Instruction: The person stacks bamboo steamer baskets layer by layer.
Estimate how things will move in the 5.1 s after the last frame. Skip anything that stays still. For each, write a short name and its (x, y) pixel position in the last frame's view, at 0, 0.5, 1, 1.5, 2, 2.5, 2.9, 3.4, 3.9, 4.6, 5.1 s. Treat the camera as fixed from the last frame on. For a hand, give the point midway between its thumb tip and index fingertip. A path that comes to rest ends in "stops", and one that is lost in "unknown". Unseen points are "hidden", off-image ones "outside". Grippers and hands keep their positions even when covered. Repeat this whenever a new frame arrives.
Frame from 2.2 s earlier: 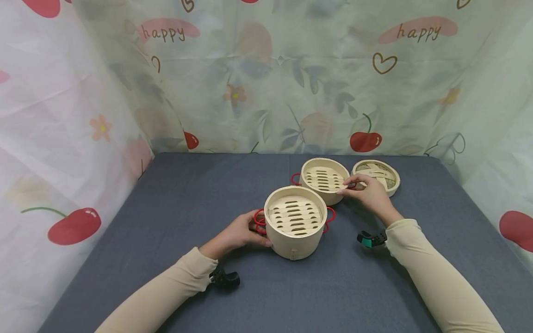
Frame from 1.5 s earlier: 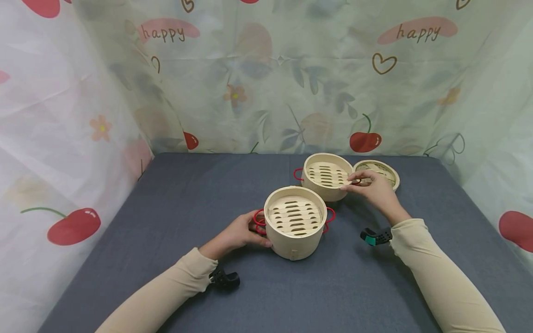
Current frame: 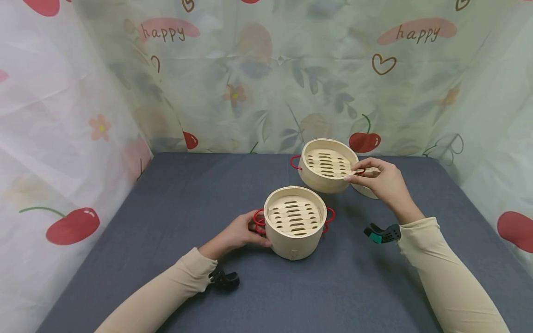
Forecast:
bamboo steamer basket with red handles: (329, 166) (327, 165) (325, 166) (321, 170) (315, 173) (311, 179) (307, 183) (302, 189) (299, 194) (298, 197) (297, 198)
right hand: (346, 173) (345, 173) (343, 174) (342, 177) (339, 182) (334, 186) (331, 192) (326, 197) (324, 201) (322, 204) (323, 205)

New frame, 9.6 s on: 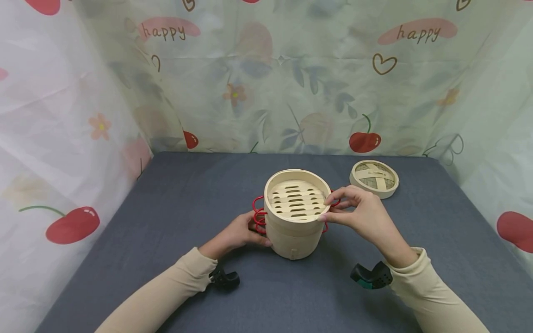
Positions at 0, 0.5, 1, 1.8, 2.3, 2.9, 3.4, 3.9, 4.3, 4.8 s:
right hand: (320, 210) (319, 210) (318, 209) (318, 207) (319, 208) (319, 209) (325, 203) (340, 187) (356, 173) (372, 159)

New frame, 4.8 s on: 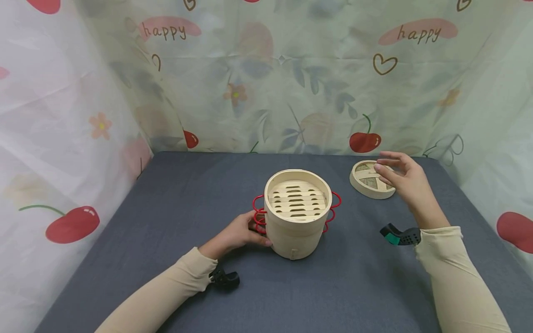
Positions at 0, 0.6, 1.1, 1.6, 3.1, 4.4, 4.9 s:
woven bamboo steamer lid: (374, 179) (374, 179) (374, 179) (374, 179) (373, 179) (361, 180) (356, 179)
right hand: (373, 159) (379, 154) (379, 159) (373, 167) (373, 172) (363, 174) (357, 172)

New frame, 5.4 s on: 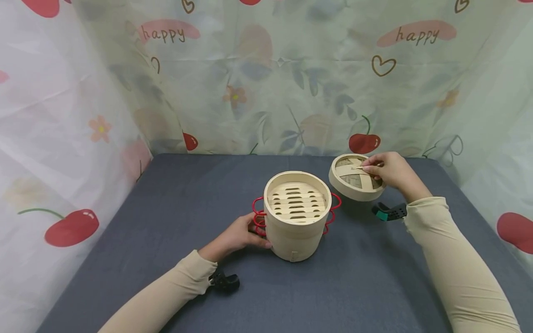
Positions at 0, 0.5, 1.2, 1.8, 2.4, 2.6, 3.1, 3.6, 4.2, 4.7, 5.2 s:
woven bamboo steamer lid: (356, 177) (359, 172) (352, 166) (336, 166) (318, 173) (314, 175) (303, 181) (300, 186) (297, 188) stops
right hand: (358, 169) (361, 163) (356, 156) (340, 156) (321, 162) (317, 164) (308, 170) (303, 175) (301, 177) stops

